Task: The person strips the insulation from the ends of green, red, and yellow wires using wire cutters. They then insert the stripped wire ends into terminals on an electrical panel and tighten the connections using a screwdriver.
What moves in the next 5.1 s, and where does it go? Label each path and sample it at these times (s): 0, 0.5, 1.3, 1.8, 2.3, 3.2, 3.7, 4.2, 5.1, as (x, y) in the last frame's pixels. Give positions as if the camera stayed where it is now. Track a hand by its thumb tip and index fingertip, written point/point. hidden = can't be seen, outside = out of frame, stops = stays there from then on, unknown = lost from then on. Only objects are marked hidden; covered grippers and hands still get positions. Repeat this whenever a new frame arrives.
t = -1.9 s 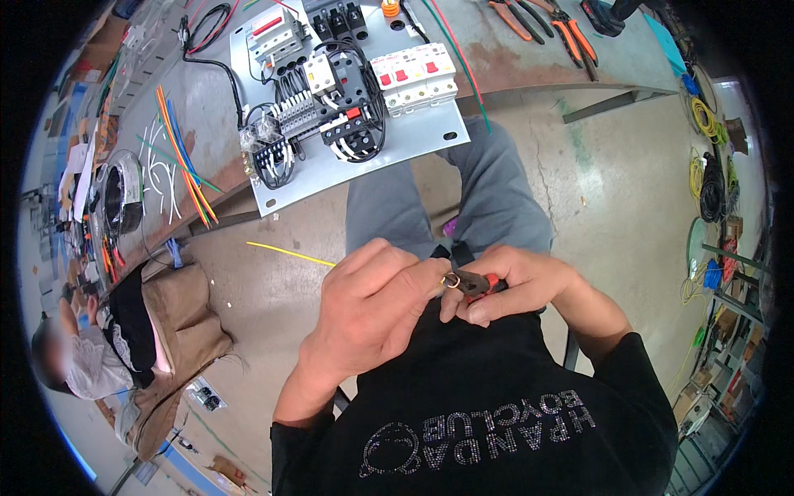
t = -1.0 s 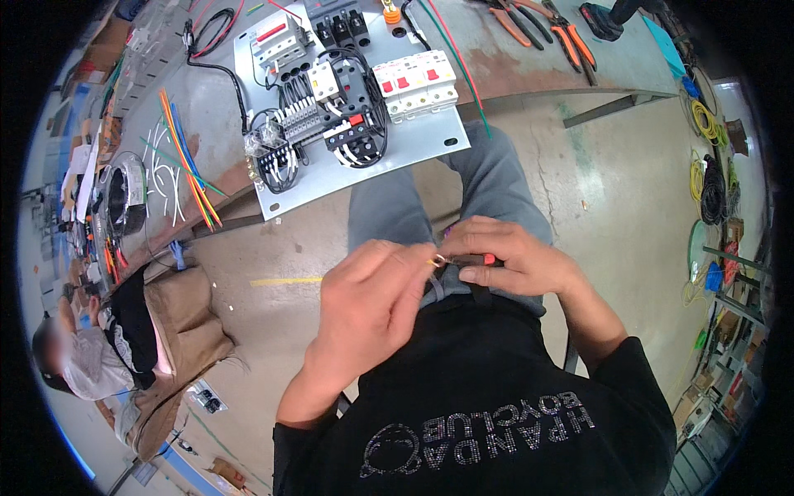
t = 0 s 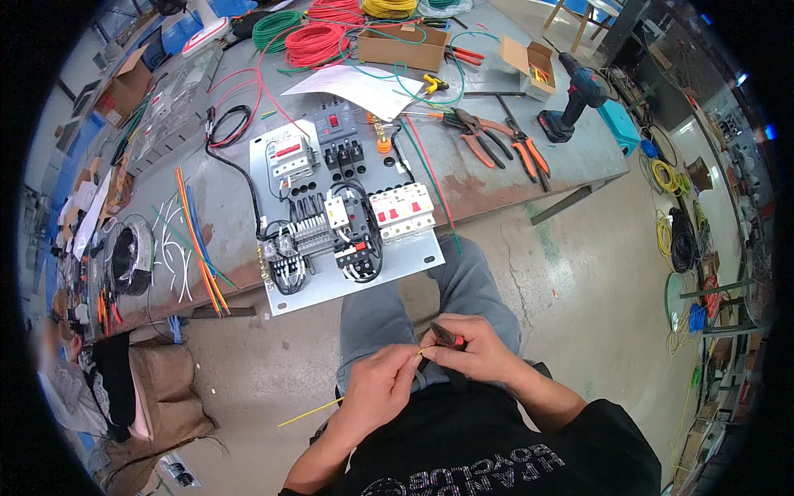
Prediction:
yellow wire with looped end: (340, 399) (333, 401) (346, 383) (349, 391) (342, 403) (431, 334) stops
red-handled needle-nose pliers: (450, 339) (435, 354) (450, 328) (450, 322) (455, 314) (490, 285) (491, 287) (479, 303) (494, 279)
left hand: (418, 359)/(419, 352) (408, 362)/(411, 357) (420, 350)/(421, 344) (420, 349)/(421, 341) (423, 347)/(427, 340) (423, 344)/(430, 341) (423, 345)/(429, 343) (427, 349)/(429, 348) (430, 346)/(439, 345)
right hand: (430, 352)/(429, 345) (425, 360)/(424, 348) (431, 347)/(433, 339) (429, 341)/(428, 339) (435, 334)/(432, 334) (462, 304)/(462, 306) (461, 304)/(461, 304) (450, 319)/(452, 320) (467, 295)/(466, 297)

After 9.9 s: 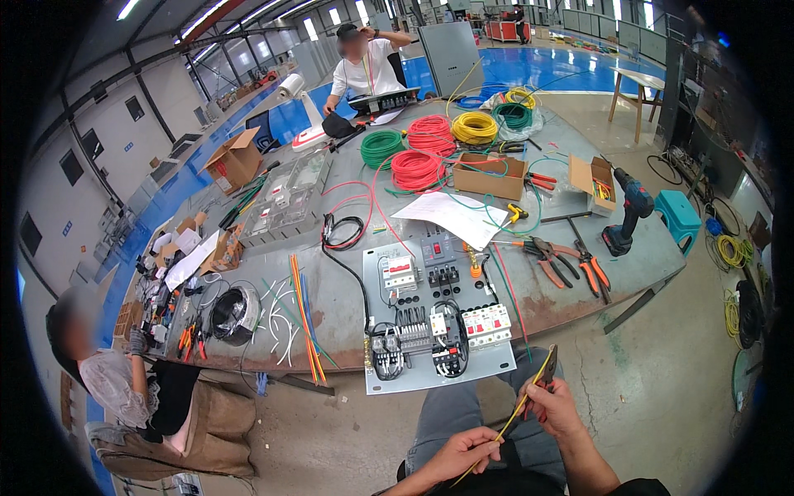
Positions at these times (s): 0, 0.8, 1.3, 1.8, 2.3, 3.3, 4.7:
yellow wire with looped end: (510, 420) (510, 421) (510, 421) (478, 415) (305, 225) (265, 257) (508, 408)
red-handled needle-nose pliers: (548, 374) (549, 375) (548, 375) (554, 368) (566, 173) (543, 207) (538, 275)
right hand: (532, 386)/(525, 389) (531, 388)/(525, 390) (531, 389)/(524, 390) (534, 378)/(529, 375) (528, 198)/(524, 149) (534, 226)/(534, 219) (510, 402)/(499, 399)

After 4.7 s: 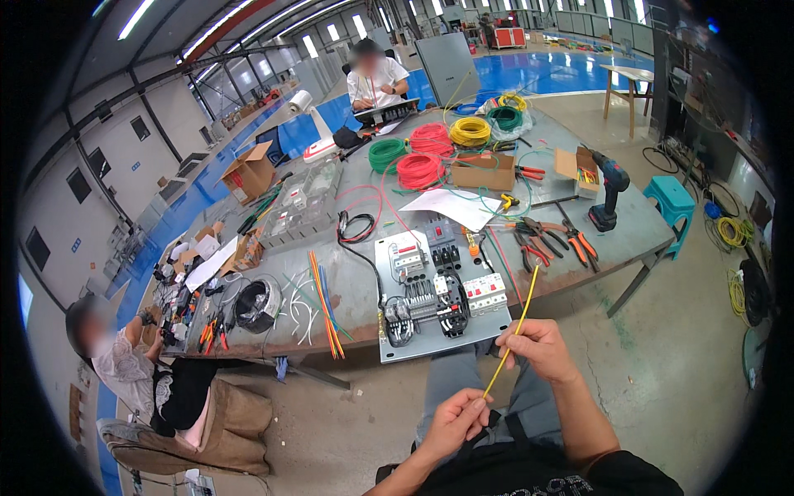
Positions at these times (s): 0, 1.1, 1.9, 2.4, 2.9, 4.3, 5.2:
yellow wire with looped end: (506, 355) (523, 270) (543, 346) (513, 337) (522, 303) (556, 298) (567, 307)
left hand: (479, 401)/(490, 400) (504, 381)/(514, 383) (509, 414)/(517, 415) (500, 419)/(507, 421) (500, 405)/(507, 406) (504, 400)/(513, 402) (503, 411)/(509, 420)
right hand: (506, 344)/(497, 344) (522, 319)/(512, 320) (534, 333)/(523, 336) (524, 336)/(514, 338) (532, 319)/(523, 319) (539, 344)/(533, 342) (554, 321)/(548, 320)

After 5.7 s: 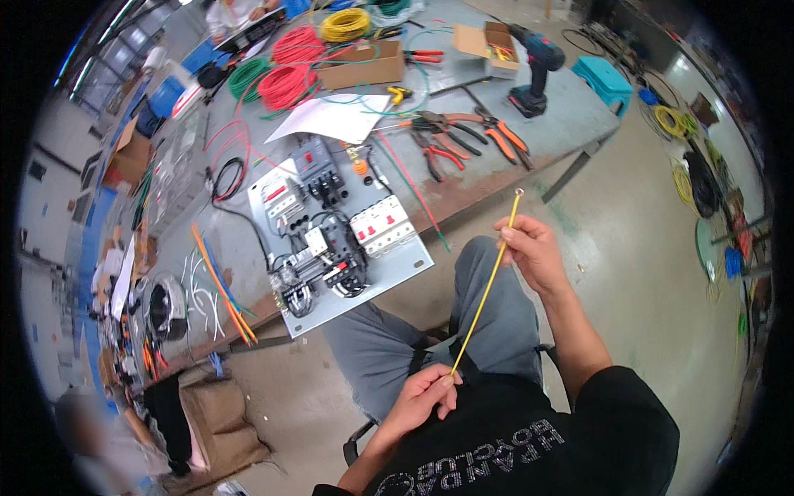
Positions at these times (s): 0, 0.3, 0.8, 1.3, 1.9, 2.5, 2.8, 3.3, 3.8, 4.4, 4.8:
yellow wire with looped end: (485, 295) (479, 290) (492, 278) (456, 203) (418, 180) stops
left hand: (448, 379)/(457, 382) (425, 365)/(435, 366) (325, 323)/(346, 319) (327, 307)/(348, 302) (329, 305)/(350, 297) (334, 313)/(355, 307) (316, 361)/(323, 358) (371, 408)/(381, 413) (351, 377)/(362, 384) (336, 369)/(351, 375) (307, 396)/(305, 389)
right hand: (505, 230)/(495, 227) (516, 224)/(504, 220) (494, 198)/(483, 203) (406, 160)/(411, 155) (451, 229)/(455, 201) (455, 216)/(458, 186) (509, 242)/(507, 236) (526, 310)/(525, 304) (522, 340)/(519, 327) (493, 327)/(491, 318) (505, 298)/(502, 292)

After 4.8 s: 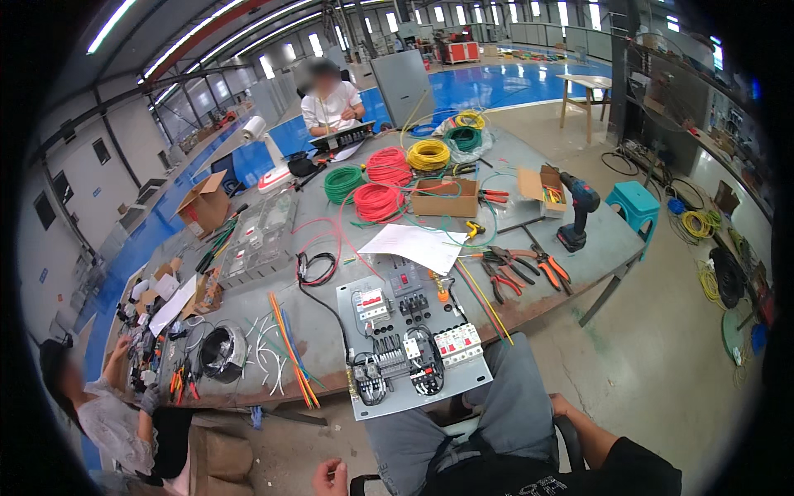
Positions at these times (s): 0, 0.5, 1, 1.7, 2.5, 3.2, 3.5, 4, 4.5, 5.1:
black-handled cutting pliers: (514, 262) (514, 262) (514, 262) (514, 262) (514, 262) (514, 262) (514, 262) (514, 262) (514, 262) (521, 245)
left hand: (348, 466)/(346, 460) outside/(387, 486) (376, 473)/(358, 462) (366, 489)/(357, 485) (365, 476)/(358, 472) (328, 439)/(320, 428) (298, 419)/(290, 400) (312, 400)/(310, 390) (330, 407)/(329, 401) (345, 415)/(353, 415)
right hand: (538, 410)/(536, 405) (534, 389)/(534, 387) (520, 392)/(523, 381) (556, 436)/(564, 418) (552, 436)/(564, 416) (528, 428)/(534, 413) (536, 425)/(542, 412) (541, 312)/(544, 304) (520, 263)/(523, 251) (524, 244)/(530, 242)

